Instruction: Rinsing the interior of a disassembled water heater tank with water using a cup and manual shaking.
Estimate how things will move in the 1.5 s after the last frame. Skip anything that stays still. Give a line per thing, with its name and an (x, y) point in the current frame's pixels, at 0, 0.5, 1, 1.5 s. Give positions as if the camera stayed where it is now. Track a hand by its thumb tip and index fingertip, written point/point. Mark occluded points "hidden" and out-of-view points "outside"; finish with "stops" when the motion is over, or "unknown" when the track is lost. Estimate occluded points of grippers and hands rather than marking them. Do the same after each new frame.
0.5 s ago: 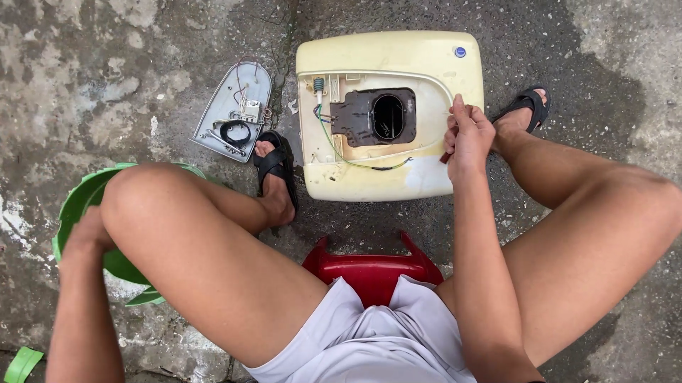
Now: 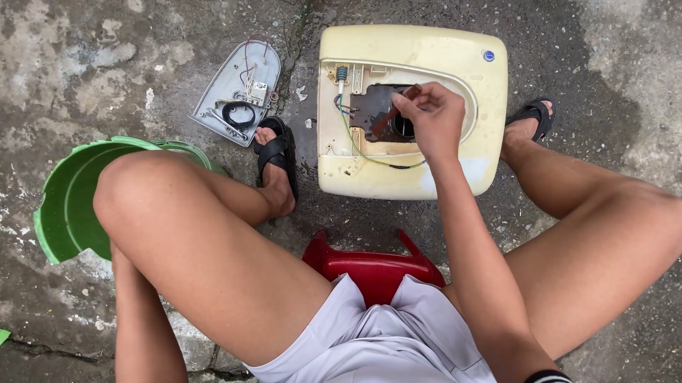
small dark red brush: (388, 117) (374, 115) (373, 106) (375, 113)
right hand: (394, 93)/(407, 89) (382, 106)/(388, 109) stops

